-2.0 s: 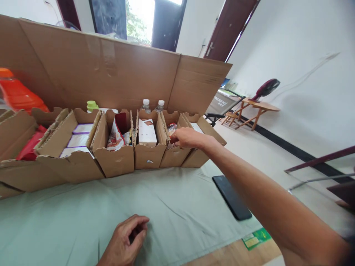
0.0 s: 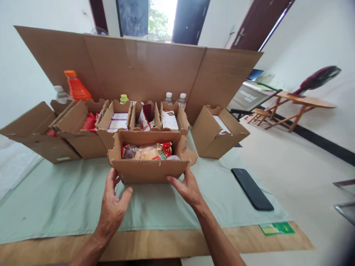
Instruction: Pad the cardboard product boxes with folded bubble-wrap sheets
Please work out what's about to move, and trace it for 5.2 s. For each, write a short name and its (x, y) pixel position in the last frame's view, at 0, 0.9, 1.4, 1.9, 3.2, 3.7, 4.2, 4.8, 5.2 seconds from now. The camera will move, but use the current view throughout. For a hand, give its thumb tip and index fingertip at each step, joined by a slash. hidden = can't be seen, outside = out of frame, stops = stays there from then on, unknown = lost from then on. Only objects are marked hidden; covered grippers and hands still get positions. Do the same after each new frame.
cardboard box with red bread packet: (151, 159) (146, 159) (148, 171) (148, 167) (176, 201) (186, 206) (233, 198) (212, 157) (205, 146)
left hand: (130, 183)/(115, 165) (125, 183)/(115, 171) (124, 189)/(115, 182) (126, 184)/(116, 179) (139, 201)/(132, 181) (145, 202)/(137, 182) (169, 204)/(171, 179) (169, 205)/(172, 181) (169, 205)/(173, 182)
right hand: (168, 176)/(173, 162) (164, 180)/(166, 176) (165, 186)/(164, 189) unknown

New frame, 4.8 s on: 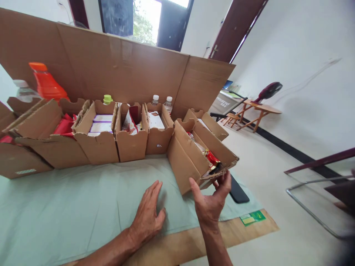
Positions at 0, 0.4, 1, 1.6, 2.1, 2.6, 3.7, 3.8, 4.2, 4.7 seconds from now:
cardboard box with red bread packet: (199, 157) (191, 147) (186, 139) (183, 128) stops
cardboard box with white carton: (158, 129) (158, 129) (158, 129) (157, 126) (160, 148) (166, 184) (121, 169) (115, 167) (117, 164) (112, 162)
left hand: (159, 210)/(161, 184) (159, 210)/(162, 185) (159, 210)/(163, 187) (155, 201)/(154, 178) (136, 175)/(131, 162) (112, 206)/(115, 186) unknown
right hand: (192, 179)/(230, 171) (184, 159)/(214, 153) (171, 165)/(173, 152) (162, 137)/(161, 129) unknown

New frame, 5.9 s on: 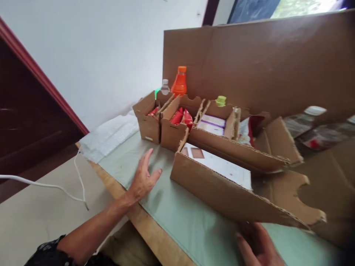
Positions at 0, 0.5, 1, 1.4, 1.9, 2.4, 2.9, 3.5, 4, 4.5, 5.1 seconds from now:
cardboard box with white carton: (227, 181) (224, 180) (220, 178) (216, 176) stops
bubble-wrap sheet: (103, 139) (105, 134) (101, 137) (74, 235) outside (218, 258) (216, 253) outside outside outside outside
left hand: (157, 168)/(151, 150) (104, 142)/(103, 135) (102, 131)/(98, 131) (100, 201)/(98, 202) (175, 223)/(173, 218) (182, 234)/(196, 239) (172, 217)/(179, 212) (185, 236)/(187, 240) outside outside outside

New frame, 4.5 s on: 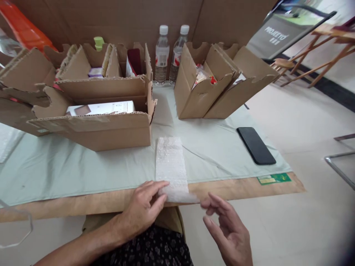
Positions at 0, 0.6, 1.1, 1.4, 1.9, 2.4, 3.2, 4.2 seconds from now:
bubble-wrap sheet: (172, 170) (170, 166) (174, 168) (175, 163) (173, 167) (167, 180) (164, 67) (142, 111)
left hand: (162, 193)/(170, 185) (161, 196)/(166, 188) (160, 184)/(165, 185) (162, 170)/(163, 167) (159, 167)/(162, 162) (165, 183)/(168, 175) (143, 180)/(145, 163) (97, 166)/(99, 158)
right hand: (202, 211)/(204, 192) (182, 185)/(183, 171) (184, 188)/(179, 178) (185, 187)/(179, 179) (182, 177)/(178, 168) (180, 185)/(175, 178) (155, 64)/(163, 47) unknown

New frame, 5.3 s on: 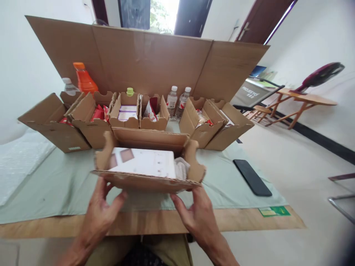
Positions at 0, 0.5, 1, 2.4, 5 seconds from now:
cardboard box with white carton: (149, 164) (195, 180) hidden (181, 129) (178, 114)
cardboard box with red-and-white pouches: (154, 113) (154, 113) (154, 113) (154, 113) (168, 157)
bubble-wrap sheet: (181, 168) (220, 194) hidden hidden hidden
left hand: (125, 185)/(117, 166) (160, 176)/(157, 155) (160, 175)/(152, 156) (157, 180)/(156, 163) (131, 175)/(132, 161)
right hand: (176, 191)/(179, 178) (208, 219)/(230, 194) unknown

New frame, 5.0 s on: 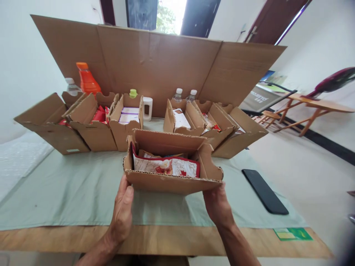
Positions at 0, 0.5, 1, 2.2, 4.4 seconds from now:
cardboard box with red-and-white pouches: (171, 166) (180, 161) (186, 160) (186, 156) (186, 156)
left hand: (129, 185)/(131, 169) (150, 188)/(142, 171) (151, 186)/(145, 175) (152, 188)/(146, 173) (19, 221)/(24, 232)
right hand: (219, 183)/(202, 166) (205, 189)/(195, 175) unknown

